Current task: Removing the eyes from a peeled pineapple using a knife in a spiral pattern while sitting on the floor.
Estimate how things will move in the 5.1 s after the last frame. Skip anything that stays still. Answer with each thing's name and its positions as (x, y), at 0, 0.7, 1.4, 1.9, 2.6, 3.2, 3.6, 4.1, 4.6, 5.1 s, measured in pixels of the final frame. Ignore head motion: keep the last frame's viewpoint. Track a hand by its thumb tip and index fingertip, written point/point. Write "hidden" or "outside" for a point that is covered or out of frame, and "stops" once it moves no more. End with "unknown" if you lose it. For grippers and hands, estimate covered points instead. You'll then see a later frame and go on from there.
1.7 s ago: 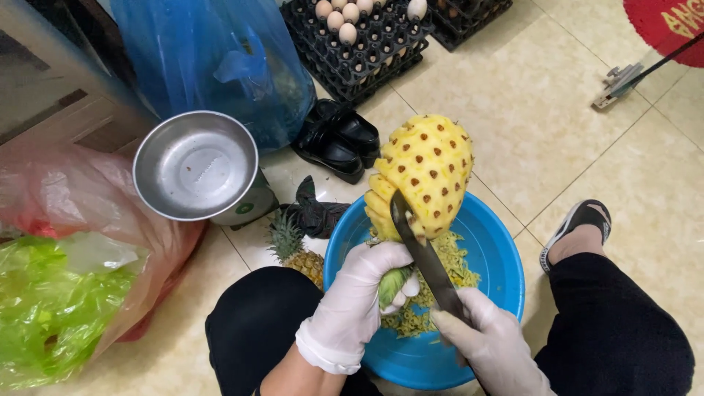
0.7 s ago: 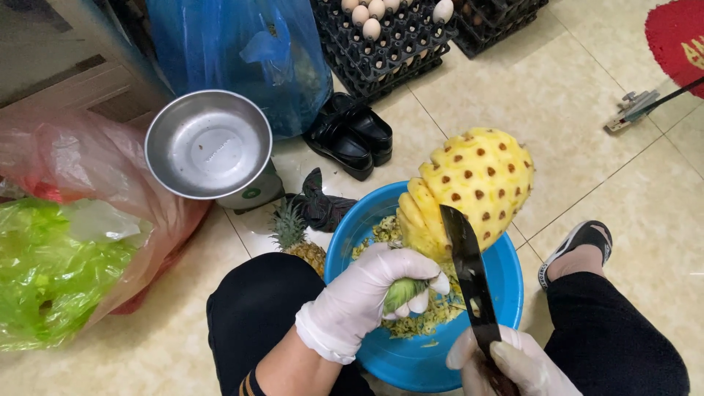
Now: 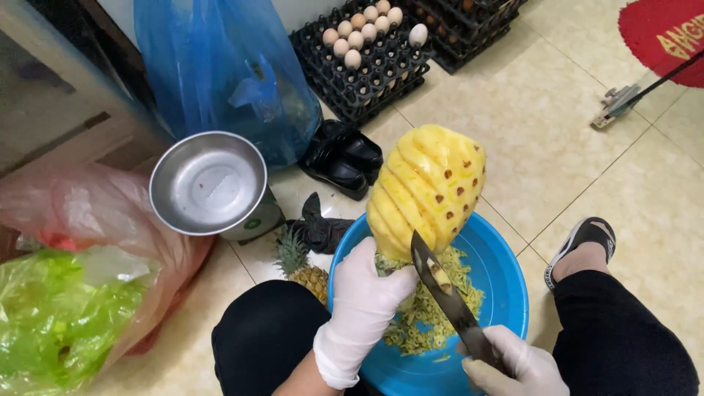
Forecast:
peeled yellow pineapple: (426, 190) (431, 193) (434, 197) (437, 207) (371, 198) (369, 230) (374, 233) (376, 236) (388, 239) (393, 215)
dark-bladed knife with reddish handle: (460, 314) (459, 310) (447, 297) (458, 304) (528, 328) (536, 310) (582, 317) (552, 318) (604, 323) (511, 304)
left hand: (412, 273)/(406, 252) (417, 275)/(408, 249) (414, 279)/(405, 257) (415, 284)/(404, 266) (369, 258)/(359, 245) (359, 267)/(348, 264) (363, 270)/(350, 267) (362, 273)/(351, 269) (376, 276)/(365, 272) (391, 271)/(386, 252)
right hand: (468, 368)/(465, 353) (466, 363)/(468, 349) (454, 350)/(453, 342) (463, 361)/(447, 344) (529, 319)/(518, 338) (537, 306)/(554, 326) (589, 329)/(585, 338) (554, 324)/(521, 298) (563, 303)/(596, 328) (503, 320)/(495, 281)

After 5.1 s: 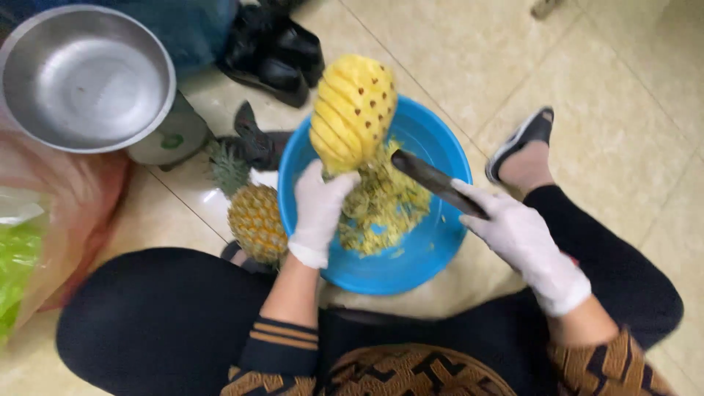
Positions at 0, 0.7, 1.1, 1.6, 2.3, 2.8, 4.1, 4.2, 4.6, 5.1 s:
peeled yellow pineapple: (353, 113) (388, 114) (394, 120) (397, 121) (398, 128) (407, 135) (405, 138) (403, 137) (409, 144) (379, 128)
dark-bladed knife with reddish handle: (475, 207) (428, 209) (433, 214) (430, 210) (418, 202) (421, 194) (447, 198) (444, 198) (443, 194) (477, 186)
left hand: (353, 178)/(347, 160) (371, 194)/(371, 172) (379, 198)/(377, 169) (382, 197)/(380, 170) (382, 202)/(378, 175) (386, 205)/(376, 191) (370, 213)/(373, 189) (367, 214)/(371, 188) (374, 216)/(373, 191) (365, 195)/(357, 183)
right hand: (467, 223)/(460, 187) (433, 243)/(425, 230) (431, 240)/(430, 230) (428, 238)/(430, 230) (415, 228)/(412, 229) (419, 221)/(417, 225) (469, 208)/(411, 246) (464, 206)/(407, 245) (455, 192)/(410, 235) (479, 208)/(444, 227)

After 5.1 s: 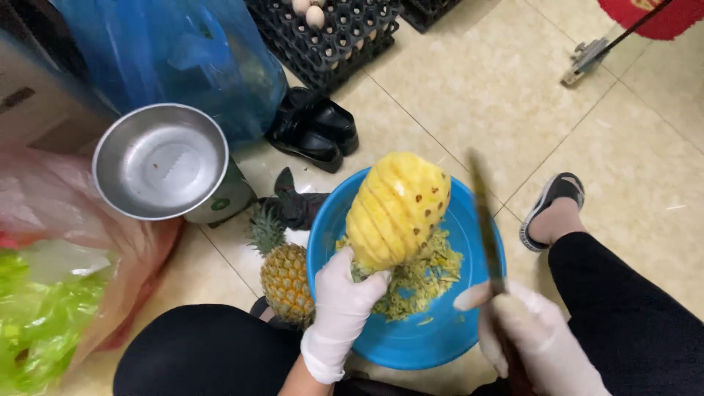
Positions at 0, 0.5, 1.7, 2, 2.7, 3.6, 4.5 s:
peeled yellow pineapple: (397, 210) (392, 205) (407, 210) (406, 210) (437, 229) (424, 225) (433, 229)
dark-bladed knife with reddish handle: (494, 270) (475, 317) (461, 297) (460, 296) (460, 269) (483, 281) (485, 264)
left hand: (386, 274)/(378, 260) (383, 276)/(381, 249) (394, 284)/(391, 252) (393, 283)/(391, 252) (413, 291)/(407, 264) (398, 293)/(401, 264) (403, 293)/(397, 270)
right hand: (497, 293)/(463, 309) (491, 363)/(467, 355) (461, 325)/(460, 325) (461, 325)/(459, 326) (461, 289)/(453, 293) (510, 290)/(450, 326) (505, 264)/(451, 307)

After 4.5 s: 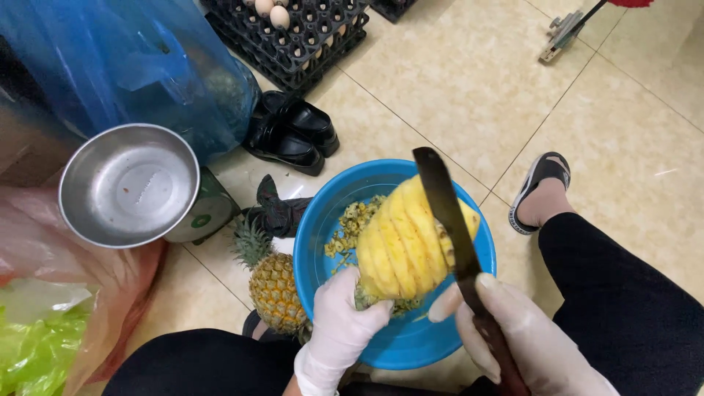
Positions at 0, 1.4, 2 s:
peeled yellow pineapple: (414, 236) (409, 237) (394, 229)
dark-bladed knife with reddish handle: (468, 272) (455, 282) (485, 289)
right hand: (487, 271)/(436, 319) (454, 310)/(447, 321) (529, 300)/(493, 308)

